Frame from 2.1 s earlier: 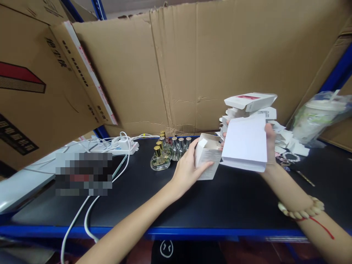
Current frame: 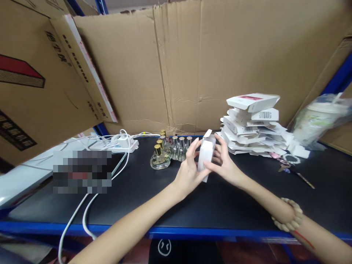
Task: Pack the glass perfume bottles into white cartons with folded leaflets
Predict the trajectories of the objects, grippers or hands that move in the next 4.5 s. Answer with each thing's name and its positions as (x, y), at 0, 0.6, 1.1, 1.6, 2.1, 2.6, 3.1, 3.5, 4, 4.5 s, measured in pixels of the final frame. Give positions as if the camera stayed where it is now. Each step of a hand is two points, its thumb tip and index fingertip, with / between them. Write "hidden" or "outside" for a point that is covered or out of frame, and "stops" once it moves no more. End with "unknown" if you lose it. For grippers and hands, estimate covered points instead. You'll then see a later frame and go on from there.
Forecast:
white carton with pink picture: (206, 157) (226, 148) (215, 150) (215, 150) (215, 151) (215, 150) (215, 150) (215, 150) (209, 158) (209, 157)
pink perfume bottle with gold cap: hidden hidden (162, 143) (163, 140) (161, 145) (158, 144) (151, 149) (140, 149) (216, 137) (213, 136)
left hand: (212, 166)/(196, 140) (172, 138)/(169, 127) (148, 132)/(152, 134) (163, 133)/(161, 139) (162, 141)/(163, 141) (158, 143)/(158, 146) (155, 149)/(152, 144) (142, 144)/(138, 142) (217, 139)/(210, 128) (218, 137)/(216, 124)
right hand: (204, 162)/(212, 132) (227, 138)/(223, 129) (207, 156)/(218, 132) (208, 156)/(217, 131) (208, 155)/(217, 132) (207, 156)/(218, 131) (207, 158)/(219, 131) (206, 159)/(220, 130) (201, 160)/(212, 138) (214, 144)/(206, 143)

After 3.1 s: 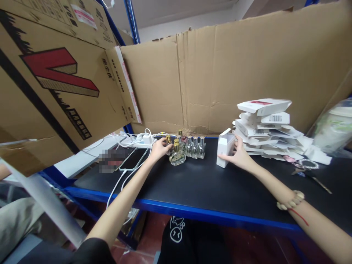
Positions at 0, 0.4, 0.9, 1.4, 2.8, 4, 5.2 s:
white carton with pink picture: (225, 149) (225, 149) (219, 155) stops
pink perfume bottle with gold cap: (168, 145) (160, 145) (223, 133) (222, 134) (221, 145) hidden hidden
left hand: (172, 146)/(170, 142) (162, 141)/(159, 139) (224, 135)/(219, 127) (226, 135)/(225, 125) (223, 148)/(222, 148) (211, 150)/(218, 145) (215, 151)/(218, 149)
right hand: (217, 155)/(229, 133) (216, 156)/(230, 132) (212, 156)/(223, 138) (224, 142)/(217, 142) (229, 139)/(219, 143) (233, 141)/(229, 146) (227, 145)/(224, 145)

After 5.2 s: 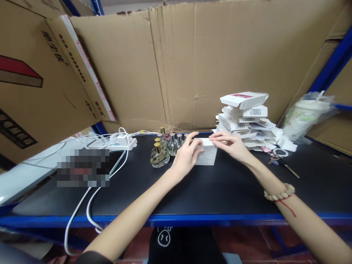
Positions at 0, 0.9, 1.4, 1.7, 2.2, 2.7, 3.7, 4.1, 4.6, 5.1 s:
white carton with pink picture: (206, 153) (210, 152) (202, 132) (200, 130) (200, 127) stops
white carton with pink picture: (244, 100) (244, 100) (244, 100) (244, 100) (236, 99) (210, 115) (200, 168) (199, 171) (200, 164) (207, 140)
left hand: (200, 149)/(203, 147) (197, 154)/(204, 139) (192, 150)/(200, 145) (194, 155)/(204, 153) (197, 157)/(205, 158) (181, 134)/(189, 134) (203, 148)/(195, 137) (203, 148)/(198, 140) (187, 142)/(192, 142) (197, 151)/(199, 146)
right hand: (212, 142)/(209, 142) (204, 165)/(203, 139) (192, 144)/(207, 128) (192, 139)/(201, 125) (232, 107)/(233, 90) (215, 132)/(203, 129) (207, 142)/(201, 142) (207, 144)/(200, 147) (205, 154)/(198, 148) (209, 150)/(209, 138)

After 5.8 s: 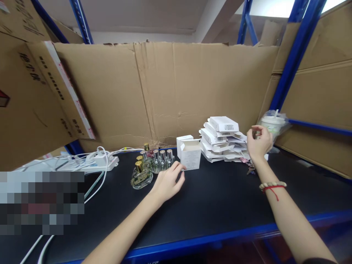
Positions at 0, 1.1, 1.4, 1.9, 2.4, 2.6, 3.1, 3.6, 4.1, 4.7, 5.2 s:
white carton with pink picture: (191, 155) (191, 155) (191, 155) (191, 155) (191, 156) (190, 156) (194, 160) (198, 167) (199, 167) (198, 165) (189, 164)
folded white paper insert: hidden (242, 122) (193, 157) (189, 155) (214, 143) (212, 144) (210, 145) (208, 145) (207, 145) (211, 149) (193, 152)
left hand: (182, 173)/(185, 172) (185, 170)/(175, 151) (190, 174)/(175, 147) (185, 171)/(183, 154) (185, 163)/(184, 149) (186, 157)/(186, 145) (189, 159)/(192, 157) (197, 166)/(192, 154) (198, 168)/(197, 152) (199, 171)/(197, 159) (189, 165)/(182, 152)
right hand: (251, 131)/(248, 130) (254, 121)/(246, 113) (199, 143)/(199, 143) (178, 166)/(196, 141) (215, 135)/(218, 127) (217, 134)/(209, 128) unknown

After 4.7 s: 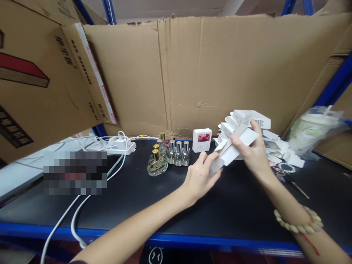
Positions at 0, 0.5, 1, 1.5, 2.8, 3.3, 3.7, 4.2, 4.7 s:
white carton with pink picture: (217, 161) (207, 159) (177, 148) (152, 177) (111, 175) (189, 175) (193, 175) stops
folded white paper insert: (237, 145) (213, 146) hidden hidden hidden hidden hidden hidden hidden
pink perfume bottle with gold cap: (164, 142) (164, 142) (164, 142) (164, 142) (157, 119) (182, 156) (193, 159) (193, 161) (194, 162)
left hand: (219, 168)/(218, 155) (208, 160)/(202, 145) (178, 136)/(190, 138) (137, 174)/(135, 158) (104, 184)/(94, 175) (186, 175)/(177, 162) (190, 176)/(184, 156) (190, 174)/(189, 154) (189, 173)/(190, 151)
right hand: (230, 134)/(244, 115) (209, 150)/(204, 145) (219, 143)/(219, 139) (203, 159)/(196, 153) (157, 119)/(157, 106) (197, 157)/(192, 145) (195, 162)/(192, 156) (190, 171)/(182, 168) (204, 157)/(196, 155)

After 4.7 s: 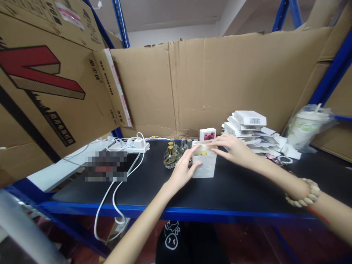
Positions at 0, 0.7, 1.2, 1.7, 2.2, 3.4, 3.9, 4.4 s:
white carton with pink picture: (204, 162) (204, 161) (204, 161) (206, 163) (206, 165) (210, 140) stops
left hand: (200, 162)/(199, 145) (198, 163)/(201, 152) (198, 162)/(205, 156) (199, 160)/(202, 156) (206, 164)/(202, 151) (194, 161)/(197, 157) (196, 163)/(200, 160) (202, 170)/(206, 175)
right hand: (211, 149)/(205, 149) (215, 154)/(210, 158) (210, 150)/(207, 149) (205, 153)/(201, 154) (208, 162)/(201, 154) (200, 147)/(211, 141) (216, 146)/(220, 140) unknown

